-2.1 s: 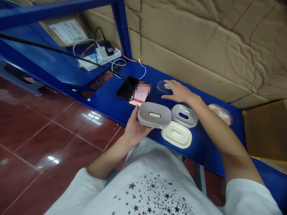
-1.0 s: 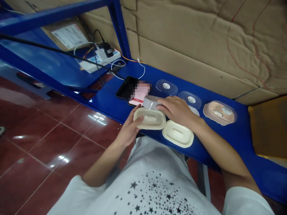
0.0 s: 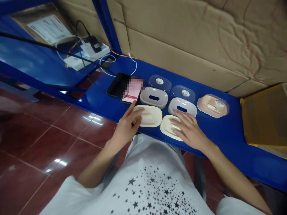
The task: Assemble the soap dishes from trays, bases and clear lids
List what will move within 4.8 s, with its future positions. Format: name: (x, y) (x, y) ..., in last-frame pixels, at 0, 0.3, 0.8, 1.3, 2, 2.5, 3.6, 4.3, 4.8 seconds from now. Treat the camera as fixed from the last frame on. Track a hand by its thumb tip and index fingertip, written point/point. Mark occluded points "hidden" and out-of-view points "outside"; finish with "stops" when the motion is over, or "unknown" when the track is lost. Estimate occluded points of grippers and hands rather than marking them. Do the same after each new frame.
clear oval lid with sticker: (215, 105) (215, 105) (226, 102) (216, 102) (212, 103) stops
peach slotted soap tray: (212, 106) (212, 106) (214, 102) (183, 142) (175, 134) (213, 127) (215, 119) stops
cream oval soap dish base: hidden hidden hidden (187, 143) (179, 133) (187, 152) (212, 141) (208, 141) (208, 141)
left hand: (142, 118)/(145, 110) (143, 120)/(148, 117) (164, 138)/(164, 110) (175, 170)/(175, 125) (171, 156)/(171, 117) (181, 160)/(181, 129) (148, 127)/(152, 119) (165, 158)/(170, 148) (167, 146)/(164, 126)
right hand: (174, 131)/(169, 122) (191, 122)/(190, 106) (208, 116)/(218, 91) (207, 114)/(213, 93) (179, 170)/(176, 142) (216, 144)/(214, 132) (213, 158)/(211, 149) (180, 127)/(179, 113) (181, 119)/(179, 113)

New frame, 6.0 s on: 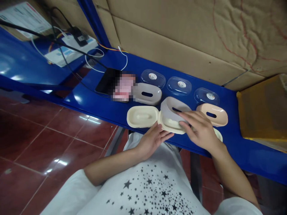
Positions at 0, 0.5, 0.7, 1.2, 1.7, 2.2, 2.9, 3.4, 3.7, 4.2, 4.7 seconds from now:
clear oval lid with sticker: (179, 86) (179, 86) (179, 86) (181, 98) (175, 118) (174, 118) (175, 114) (177, 99) (180, 99) stops
grey slotted soap tray: (148, 94) (148, 94) (148, 94) (148, 94) (148, 94) (148, 94) (148, 94) (148, 94) (148, 94) (145, 90) (142, 113)
pale lavender slotted soap tray: (176, 112) (173, 120) (176, 123) (174, 121) (173, 121) (173, 120) (174, 117) (177, 102) (180, 101) stops
cream oval soap dish base: (143, 116) (143, 116) (143, 116) (143, 116) (143, 116) (143, 116) (143, 116) (143, 116) (143, 116) (136, 114) (141, 115)
left hand: (162, 122)/(167, 115) (164, 124)/(167, 114) (165, 124)/(167, 113) (164, 123)/(166, 112) (163, 123)/(167, 113) (164, 123)/(169, 114) (166, 128)/(173, 122) (125, 131)/(131, 125) (142, 132)/(137, 114) (135, 127)/(129, 113) (138, 126)/(122, 104)
right hand: (181, 122)/(176, 113) (179, 137)/(170, 128) (184, 102)/(178, 91) (182, 111)/(179, 88) (179, 132)/(175, 109) (179, 130)/(175, 107) (177, 130)/(176, 105) (177, 112)/(180, 89) (174, 112)/(176, 86) (147, 98)/(143, 96) (150, 124)/(142, 122)

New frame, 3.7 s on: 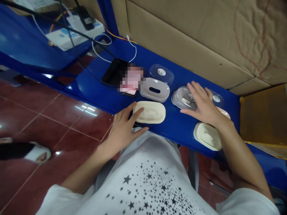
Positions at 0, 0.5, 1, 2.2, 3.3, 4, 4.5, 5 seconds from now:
clear oval lid with sticker: (161, 74) (161, 74) (161, 74) (159, 82) (154, 94) (164, 81) stops
grey slotted soap tray: (155, 90) (153, 86) (150, 108) (151, 106) (153, 98) (164, 84) stops
cream oval soap dish base: (208, 136) (208, 136) (208, 136) (208, 136) (208, 136) (208, 136) (220, 143) (191, 131)
left hand: (146, 127)/(143, 109) (141, 122)/(136, 107) (145, 121)/(129, 97) (133, 104)/(145, 101) (134, 104)/(145, 100) (144, 113)/(148, 114) (172, 132)/(180, 129) (170, 121)/(177, 117)
right hand: (180, 110)/(186, 84) (156, 94)/(151, 91) (157, 120)/(149, 118) (161, 98)/(157, 75) (158, 110)/(152, 86) (215, 94)/(214, 81) (198, 148)/(198, 141) (211, 122)/(214, 114)

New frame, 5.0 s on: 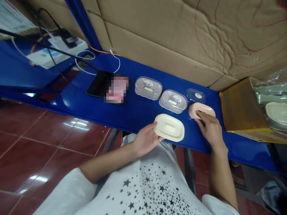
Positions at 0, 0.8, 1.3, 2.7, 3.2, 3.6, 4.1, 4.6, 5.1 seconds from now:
clear oval lid with sticker: (196, 96) (196, 96) (196, 96) (167, 124) (163, 124) (161, 124) (164, 126) (203, 112) (200, 110)
peach slotted soap tray: (201, 112) (166, 121) (164, 121) (164, 124) (162, 124) (162, 124) (166, 127) (202, 113) (201, 113)
left hand: (157, 123)/(164, 118) (151, 116)/(162, 115) (152, 116)/(162, 115) (154, 118)/(164, 114) (153, 118)/(163, 115) (152, 117)/(163, 115) (155, 120)/(162, 118) (163, 127)/(167, 127) (161, 125)/(166, 123)
right hand: (197, 119)/(198, 111) (163, 135)/(159, 123) (162, 134)/(158, 123) (164, 139)/(171, 114) (158, 138)/(165, 115) (158, 137)/(167, 116) (167, 139)/(171, 117) (198, 121)/(206, 104) (173, 111)/(176, 87)

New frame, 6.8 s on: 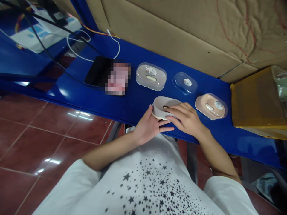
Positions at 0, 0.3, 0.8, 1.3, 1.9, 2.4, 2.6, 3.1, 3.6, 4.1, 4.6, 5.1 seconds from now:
clear oval lid with sticker: (151, 75) (151, 75) (151, 75) (151, 75) (147, 72) (158, 70) stops
clear oval lid with sticker: (213, 106) (213, 106) (213, 106) (213, 106) (213, 106) (213, 106) (213, 106) (213, 106) (213, 106) (211, 103) (205, 120) (209, 92)
grey slotted soap tray: (151, 78) (151, 78) (151, 78) (151, 78) (145, 101) (139, 97) (138, 98) (143, 88) (150, 84) (152, 85) stops
pale lavender slotted soap tray: (167, 108) (171, 105) (180, 95) stops
peach slotted soap tray: (210, 107) (210, 107) (210, 107) (210, 107) (210, 107) (210, 107) (210, 107) (210, 107) (210, 107) (206, 104) (189, 125) (185, 130)
cream oval soap dish base: hidden hidden hidden hidden hidden hidden hidden (139, 107) (143, 109) (145, 107) stops
left hand: (152, 104)/(168, 106) (158, 108)/(168, 105) (160, 122)/(162, 112) (158, 117)/(158, 100) (125, 91)/(145, 93) (120, 90)/(141, 90) (121, 91)/(139, 88) (129, 99)/(131, 91) (133, 105)/(132, 96) (149, 115)/(153, 110) (166, 108)/(189, 114) (164, 111)/(183, 120)
right hand: (167, 118)/(163, 111) (177, 109)/(172, 107) (177, 103)/(175, 99) (151, 91)/(145, 63) (146, 87)/(142, 64) (142, 109)/(135, 93) (142, 116)/(134, 101) (148, 98)/(138, 88) (149, 93)/(143, 88) (202, 113)/(212, 91) (192, 144)/(195, 99) (200, 100)/(207, 83)

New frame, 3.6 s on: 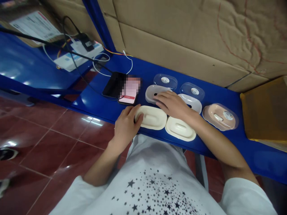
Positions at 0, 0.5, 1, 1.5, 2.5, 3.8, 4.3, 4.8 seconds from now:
clear oval lid with sticker: (222, 116) (219, 113) (212, 132) (216, 102) stops
peach slotted soap tray: (219, 118) (214, 113) (195, 136) (191, 141) (182, 132) (215, 118) stops
cream oval soap dish base: (181, 128) (181, 128) (181, 128) (181, 128) (181, 128) (181, 128) (181, 128) (181, 134)
cream oval soap dish base: hidden hidden hidden hidden hidden (222, 142) (214, 138) (214, 138)
left hand: (142, 114)/(141, 105) (157, 124)/(160, 119) (173, 117)/(196, 124) (171, 120)/(191, 130) (162, 115)/(182, 120) (175, 132)/(183, 129) (163, 128)/(167, 128) (167, 130)/(179, 125)
right hand: (157, 102)/(151, 98) (210, 123)/(220, 100) (201, 156)/(201, 110) (208, 109)/(215, 92) (180, 143)/(174, 131) (221, 160)/(223, 154) (200, 148)/(202, 136) (187, 151)/(182, 144)

